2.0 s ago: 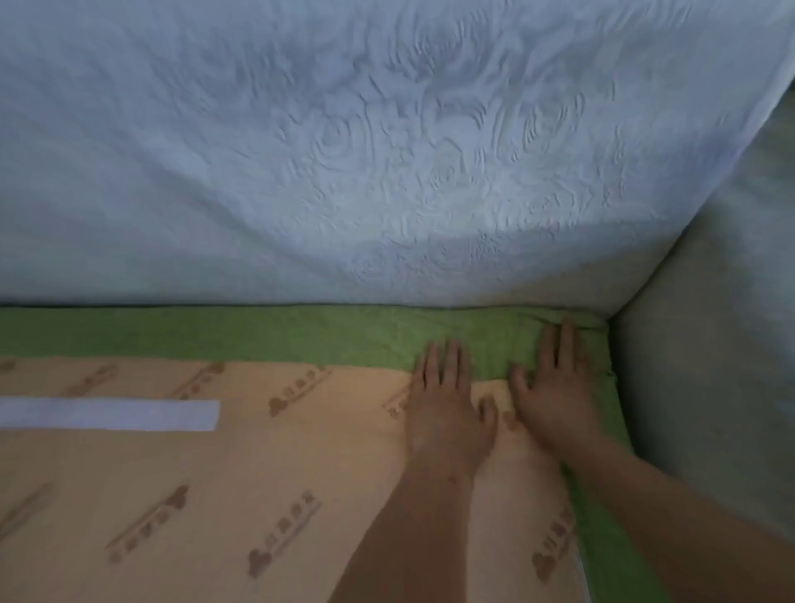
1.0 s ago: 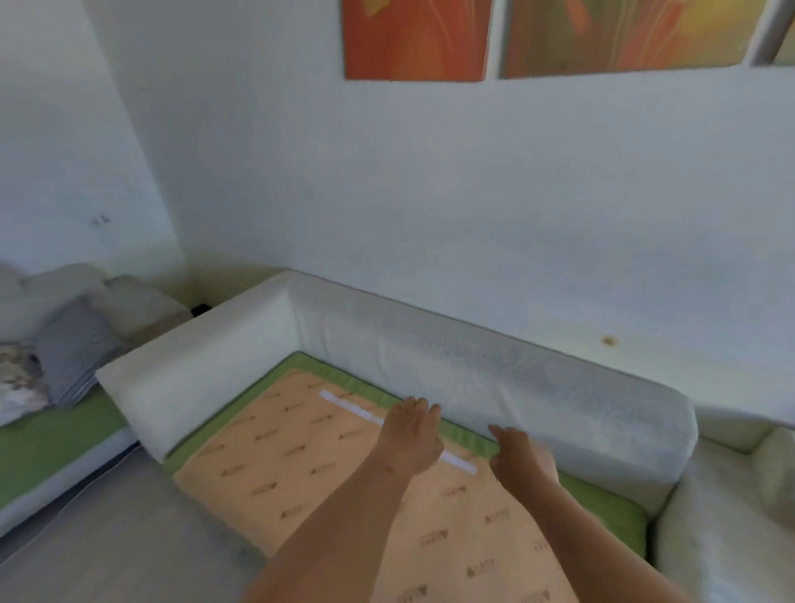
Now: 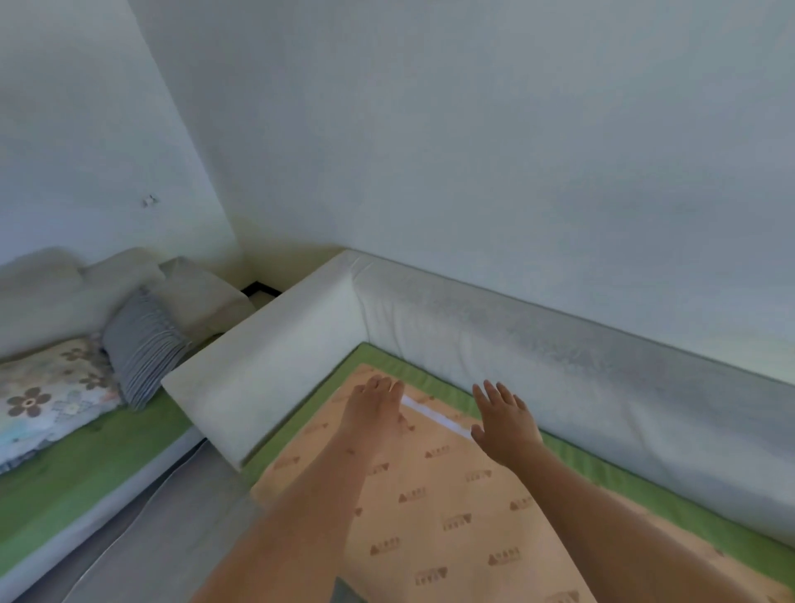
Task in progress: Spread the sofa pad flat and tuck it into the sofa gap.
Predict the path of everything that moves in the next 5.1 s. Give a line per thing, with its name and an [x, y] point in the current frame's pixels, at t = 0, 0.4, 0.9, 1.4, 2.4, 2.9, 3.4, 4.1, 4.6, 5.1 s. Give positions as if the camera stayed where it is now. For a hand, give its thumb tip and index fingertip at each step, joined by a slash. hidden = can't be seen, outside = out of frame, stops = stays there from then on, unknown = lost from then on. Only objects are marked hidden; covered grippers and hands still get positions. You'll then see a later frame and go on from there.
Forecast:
green sofa pad with tan printed backing: [453, 510] [453, 510] [453, 510] [428, 483] [492, 532] stops
left hand: [398, 409]/[399, 375] [377, 364]/[379, 341] [376, 355]/[380, 346] [425, 390]/[428, 376] [365, 344]/[371, 334] [257, 343]/[263, 314] [273, 383]/[283, 346] [703, 593]/[702, 526] outside outside
right hand: [472, 419]/[479, 379] [456, 379]/[467, 354] [418, 376]/[433, 364] [431, 395]/[445, 386] [394, 351]/[417, 339] [282, 354]/[316, 331] [292, 403]/[336, 369] outside outside outside

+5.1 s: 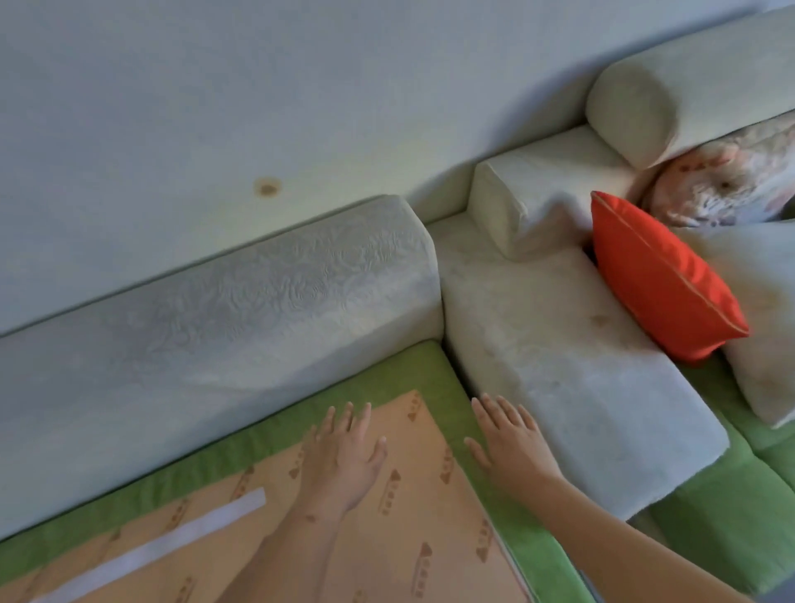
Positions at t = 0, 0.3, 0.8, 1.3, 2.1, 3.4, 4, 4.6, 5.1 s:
green sofa pad with tan printed backing: [248, 547] [374, 473] [353, 465] [355, 481] [336, 510] [281, 566] [252, 593] outside outside
left hand: [384, 433]/[367, 397] [393, 374]/[386, 359] [394, 383]/[389, 361] [394, 382]/[389, 360] [387, 392]/[379, 371] [328, 431]/[311, 415] [295, 445]/[287, 426] [248, 473]/[246, 450] [204, 496]/[202, 469]
right hand: [471, 434]/[475, 390] [415, 390]/[426, 366] [409, 356]/[431, 336] [421, 360]/[442, 342] [392, 378]/[399, 354] [335, 396]/[345, 371] [296, 409]/[303, 382] [252, 450]/[264, 420] [214, 475]/[232, 440]

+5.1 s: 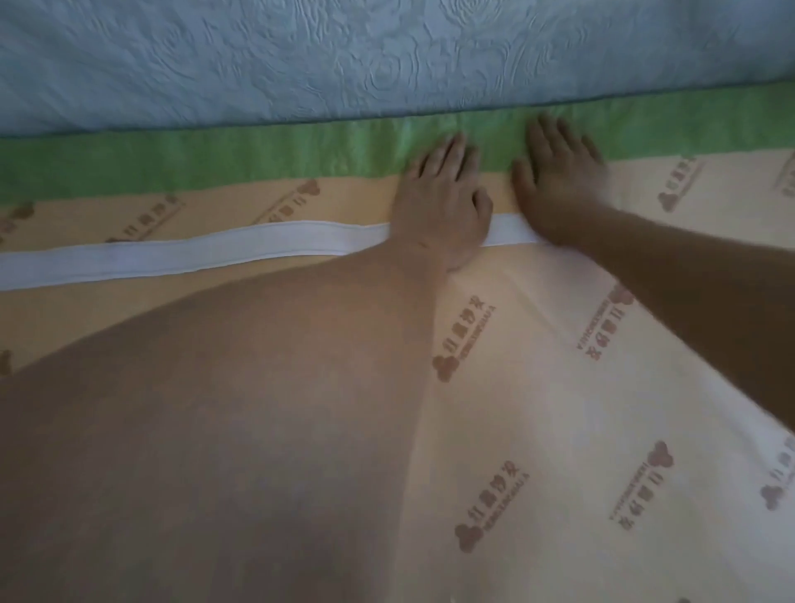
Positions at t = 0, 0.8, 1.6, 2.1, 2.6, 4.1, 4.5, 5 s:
green sofa pad with tan printed backing: [373, 410] [341, 417] [217, 454] [150, 441] [90, 448] outside outside outside
left hand: [478, 186]/[469, 140] [369, 199]/[354, 154] [200, 214]/[199, 169] [59, 228]/[71, 177] outside/[15, 182] outside outside outside
right hand: [514, 148]/[536, 108] [410, 129]/[434, 86] [248, 105]/[290, 61] [131, 129]/[168, 75] [1, 110]/[46, 60] outside outside outside

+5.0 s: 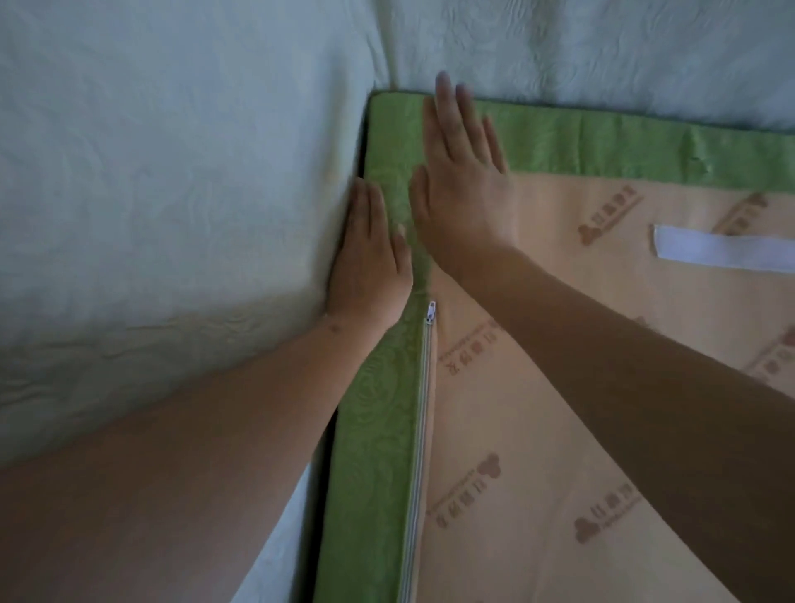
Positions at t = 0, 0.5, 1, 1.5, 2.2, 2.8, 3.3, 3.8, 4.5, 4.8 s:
green sofa pad with tan printed backing: [609, 429] [709, 449] [785, 452] outside outside outside outside outside outside outside
left hand: [393, 228]/[366, 191] [501, 216]/[488, 174] [600, 235]/[578, 187] [718, 246]/[681, 199] outside outside outside outside outside outside
right hand: [434, 173]/[439, 113] [564, 159]/[584, 95] [673, 174]/[687, 120] [779, 205]/[782, 150] outside outside outside outside outside outside

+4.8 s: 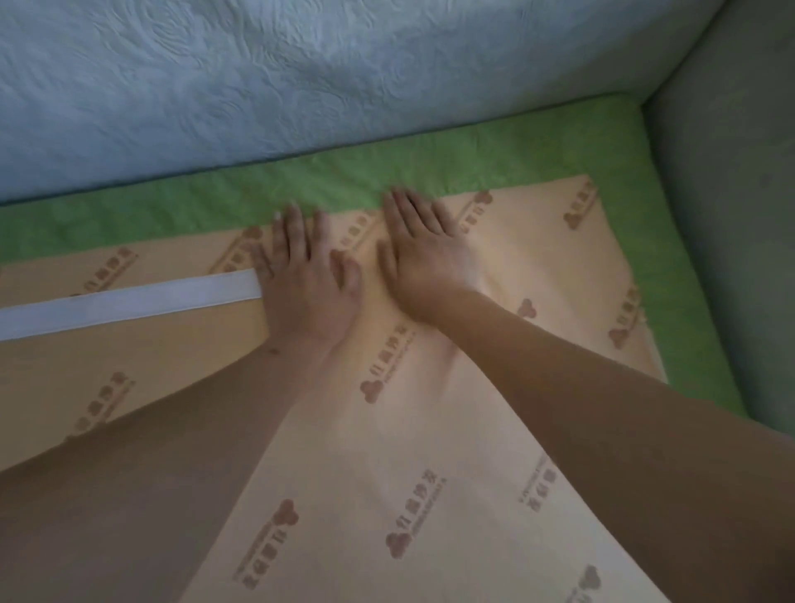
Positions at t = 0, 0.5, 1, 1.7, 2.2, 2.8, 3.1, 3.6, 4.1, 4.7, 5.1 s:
green sofa pad with tan printed backing: [311, 441] [397, 428] [446, 403] [411, 403] [328, 436] [187, 486] [118, 501] [17, 513] [7, 517] outside outside
left hand: [347, 255]/[315, 211] [470, 233]/[442, 188] [555, 218]/[524, 170] [569, 272]/[555, 218] [499, 288]/[484, 236] [331, 343]/[324, 284] [258, 370]/[249, 312] [106, 392]/[87, 331] [79, 408]/[64, 347] [14, 419]/[5, 361] outside
right hand: [377, 227]/[384, 176] [491, 217]/[500, 172] [591, 181]/[611, 144] [659, 198]/[683, 165] [599, 229]/[630, 182] [415, 282]/[439, 228] [331, 288]/[357, 235] [226, 318]/[257, 262] [142, 333]/[170, 276] [55, 344]/[80, 282] outside

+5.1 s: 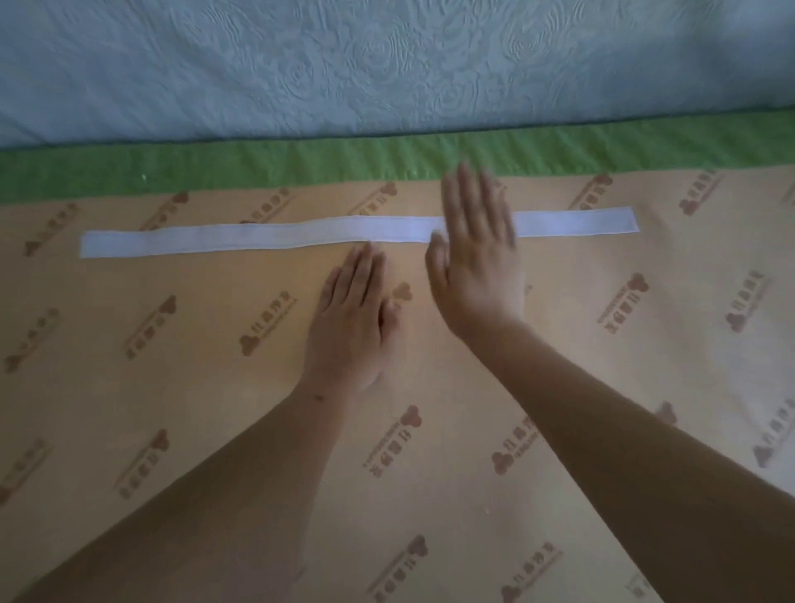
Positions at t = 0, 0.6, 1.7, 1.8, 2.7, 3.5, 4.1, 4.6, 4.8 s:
green sofa pad with tan printed backing: [391, 385] [310, 399] [237, 395] [199, 409] [49, 438] outside outside [105, 430] [132, 430]
left hand: [382, 300]/[373, 256] [280, 328]/[280, 277] [110, 322]/[90, 272] [87, 321]/[69, 274] outside outside outside outside outside
right hand: [438, 236]/[452, 185] [324, 267]/[351, 223] [207, 266]/[231, 223] [164, 232]/[190, 186] outside outside outside outside [3, 347]/[6, 290]

